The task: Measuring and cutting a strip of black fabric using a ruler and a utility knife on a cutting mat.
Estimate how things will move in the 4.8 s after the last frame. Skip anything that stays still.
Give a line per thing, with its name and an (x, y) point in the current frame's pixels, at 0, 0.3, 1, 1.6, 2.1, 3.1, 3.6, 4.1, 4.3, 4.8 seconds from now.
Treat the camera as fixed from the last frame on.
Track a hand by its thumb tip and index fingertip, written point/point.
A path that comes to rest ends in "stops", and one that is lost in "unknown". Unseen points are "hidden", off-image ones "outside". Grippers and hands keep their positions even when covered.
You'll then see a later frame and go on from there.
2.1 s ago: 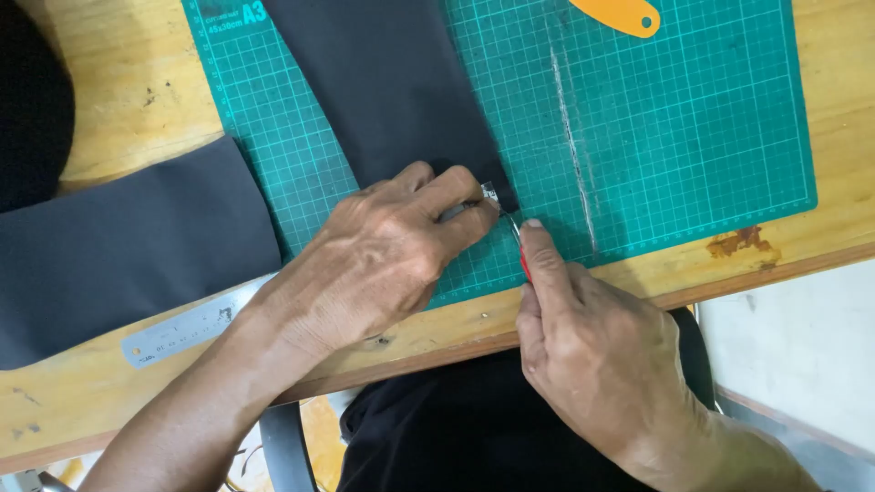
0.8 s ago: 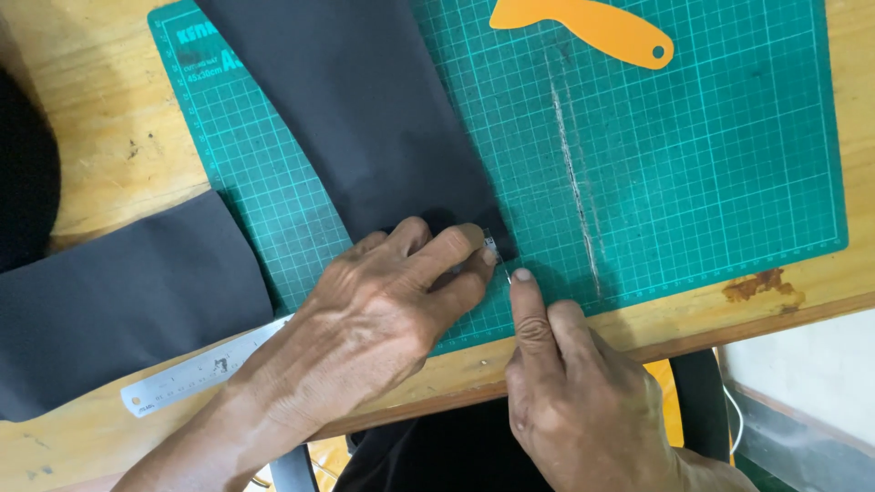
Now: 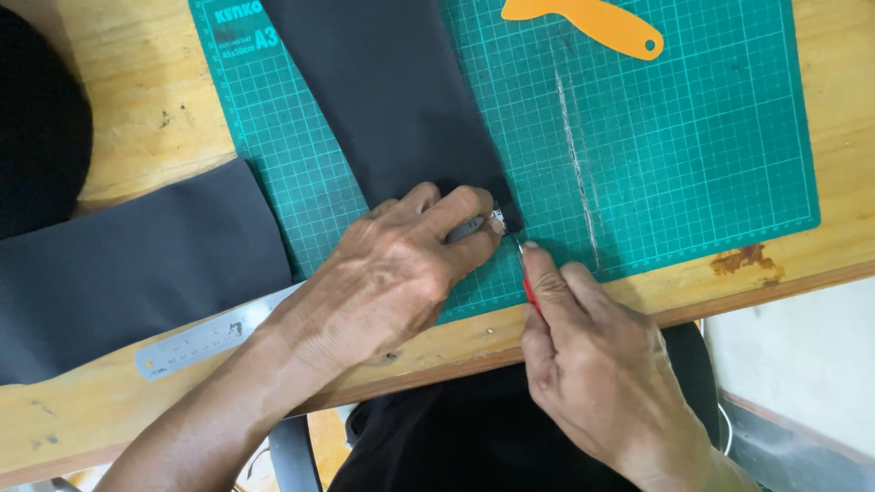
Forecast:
red utility knife: (532, 294) (563, 290) (551, 296) (549, 298) (548, 300) (562, 300) (644, 152) (665, 169) stops
right hand: (531, 310)/(528, 244) (547, 288)/(547, 227) (537, 293)/(528, 236) (533, 298)/(528, 239) (538, 298)/(528, 237) (548, 315)/(537, 240) (599, 163)/(641, 104) (525, 203)/(526, 206) (527, 196)/(520, 202) (527, 227)/(521, 215)

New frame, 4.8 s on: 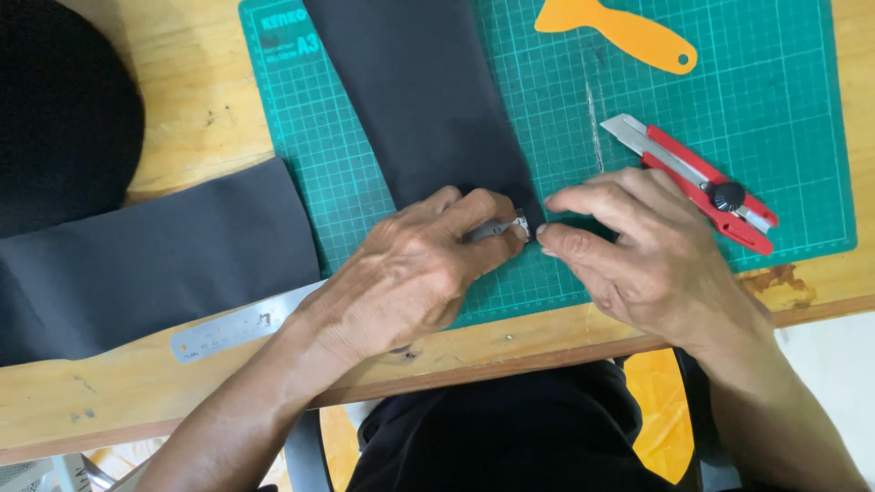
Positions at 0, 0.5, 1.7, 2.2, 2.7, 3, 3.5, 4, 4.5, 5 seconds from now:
black fabric piece: (424, 89) (417, 89) (508, 250) (502, 270) (496, 264) (491, 266) (512, 268) (523, 285) stops
steel ruler: (297, 302) (409, 164) (392, 156) (170, 309) (240, 188) (275, 178) (304, 198) (383, 260) stops
black fabric roll with loose end: (144, 269) (144, 269) (144, 269) (144, 269) (144, 269) (144, 269) (144, 269) outside outside (41, 136)
left hand: (484, 248)/(519, 231) (428, 173)/(392, 133) (377, 161)/(406, 122) (371, 149)/(414, 110) (425, 119)/(400, 120) (424, 114)/(417, 90) (137, 197)/(129, 187) (256, 300)/(247, 261) (71, 83)/(84, 42) (260, 28)/(236, 21)
right hand: (549, 240)/(544, 229) (561, 218)/(526, 232) (654, 377)/(631, 365) (463, 166)/(473, 91) (463, 161)/(472, 77) (467, 109)/(472, 102) (501, 116)/(492, 116) (502, 146)/(502, 154) stops

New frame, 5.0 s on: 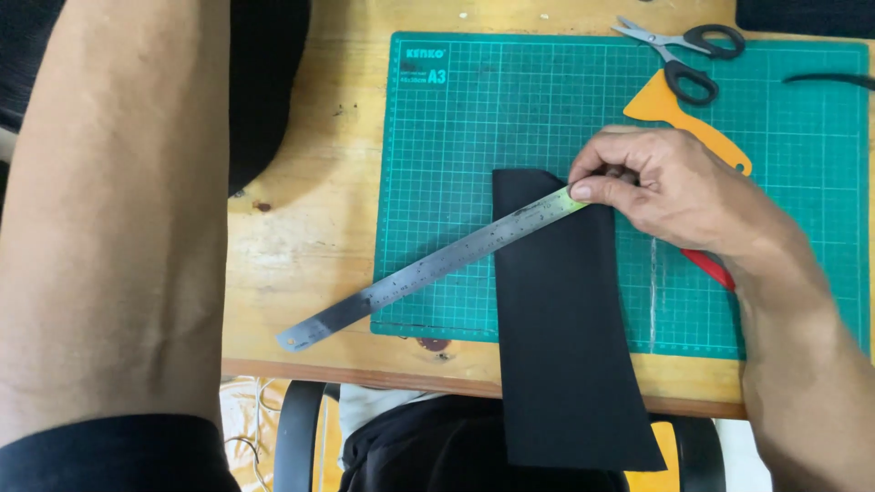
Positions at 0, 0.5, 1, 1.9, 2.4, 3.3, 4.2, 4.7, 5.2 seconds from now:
black fabric piece: (563, 317) (579, 323) (569, 308) (557, 297) (552, 288) (557, 302) (560, 306) (553, 301) (555, 298)
steel ruler: (440, 264) (535, 208) (489, 182) (335, 186) (318, 189) (325, 187) (316, 181) (311, 187) (312, 190)
black fabric roll with loose end: (260, 82) (208, 85) stops
left hand: (423, 52)/(407, 42) (546, 239)/(514, 177) (489, 169)/(515, 161) (476, 153)/(492, 142) (471, 144)/(489, 135) (469, 140)/(494, 132) (469, 122)/(503, 122) (473, 136)/(506, 138) (470, 137)/(502, 139)
right hand: (575, 189)/(572, 197) (568, 184)/(569, 185) (570, 174)/(566, 160) (563, 170)/(568, 139) (564, 161)/(547, 158) (562, 174)/(575, 151) stops

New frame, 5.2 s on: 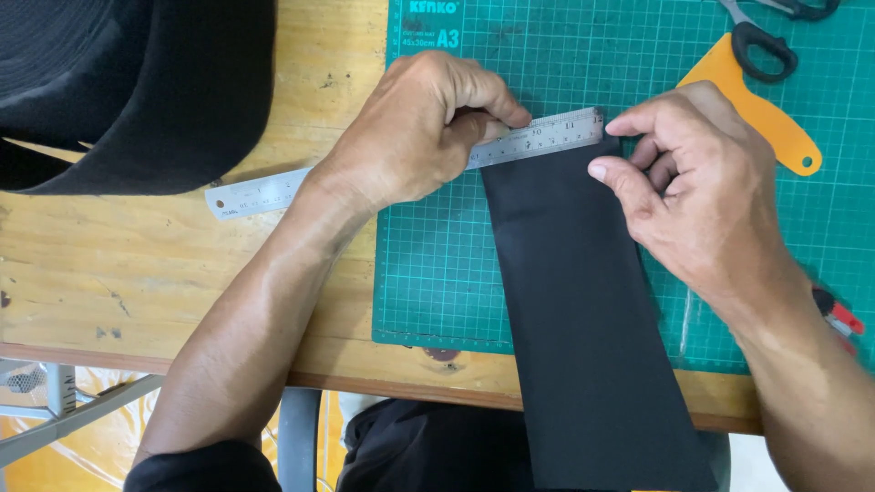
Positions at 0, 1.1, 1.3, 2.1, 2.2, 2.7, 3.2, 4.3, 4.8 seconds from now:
red utility knife: (824, 301) (824, 301) (824, 301) (824, 301) (824, 301) (796, 283) (773, 269) (776, 30) (749, 55)
right hand: (591, 158)/(615, 134) (595, 157)/(619, 133) (597, 157)/(610, 131) (591, 160)/(615, 125) (593, 159)/(613, 126) (673, 122)/(687, 108) (757, 302)/(778, 238) outside (724, 36)/outside

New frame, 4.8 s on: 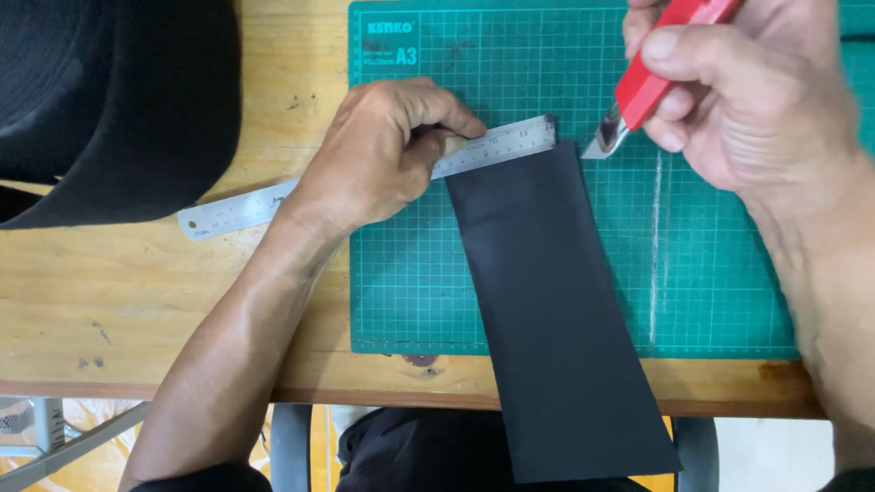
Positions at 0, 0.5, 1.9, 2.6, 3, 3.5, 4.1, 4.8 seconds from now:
black fabric piece: (548, 312) (557, 312) (553, 308) (553, 309) (553, 311) (554, 312) (571, 316) (569, 312)
steel ruler: (280, 201) (282, 201) (279, 199) (280, 199) (280, 200) (319, 204) (437, 50) (437, 50)
red utility knife: (659, 61) (594, 62) (571, 68) (571, 71) (572, 74) (580, 46) stops
left hand: (444, 134)/(481, 132) (452, 134)/(487, 134) (449, 134)/(485, 131) (451, 135)/(487, 131) (447, 134)/(488, 131) (454, 109)/(475, 89) (578, 266)/(587, 198) (578, 265)/(589, 201)
right hand: (649, 43)/outside (570, 22)/(564, 38) (550, 33)/(548, 43) (544, 42)/(546, 47) (541, 47)/(553, 50) (541, 61)/(557, 52) (546, 81)/(552, 57) (550, 75)/(559, 60)

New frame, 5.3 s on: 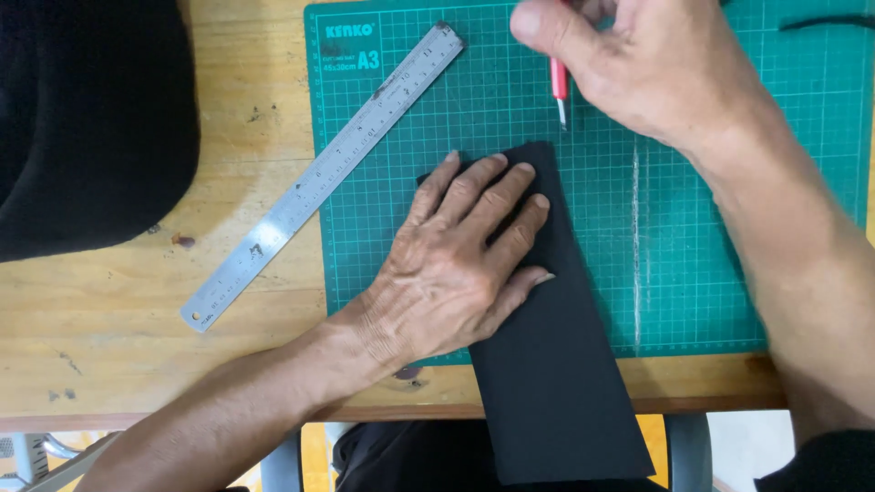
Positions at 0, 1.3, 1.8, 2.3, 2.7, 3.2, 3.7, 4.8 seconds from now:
black fabric piece: (533, 314) (430, 322) (429, 329) (428, 331) (434, 331) (456, 302) (464, 285) (368, 241)
steel ruler: (323, 176) (323, 176) (323, 176) (323, 176) (323, 176) (359, 94) (314, 198) (311, 394)
red utility knife: (559, 61) (531, 42) (531, 42) (531, 42) (531, 42) (531, 42) (531, 42) hidden
left hand: (549, 270)/(539, 199) (422, 141)/(413, 113) (426, 146)/(414, 119) (431, 146)/(414, 121) (440, 160)/(425, 129) (367, 112)/(331, 70) (326, 112)/(273, 77) (354, 73)/(357, 79)
right hand: (521, 36)/(563, 41) (454, 147)/(460, 143) (443, 150)/(450, 145) (451, 153)/(457, 149) (458, 157)/(466, 153) (494, 132)/(492, 127) (504, 113)/(507, 99) (487, 110)/(494, 56)

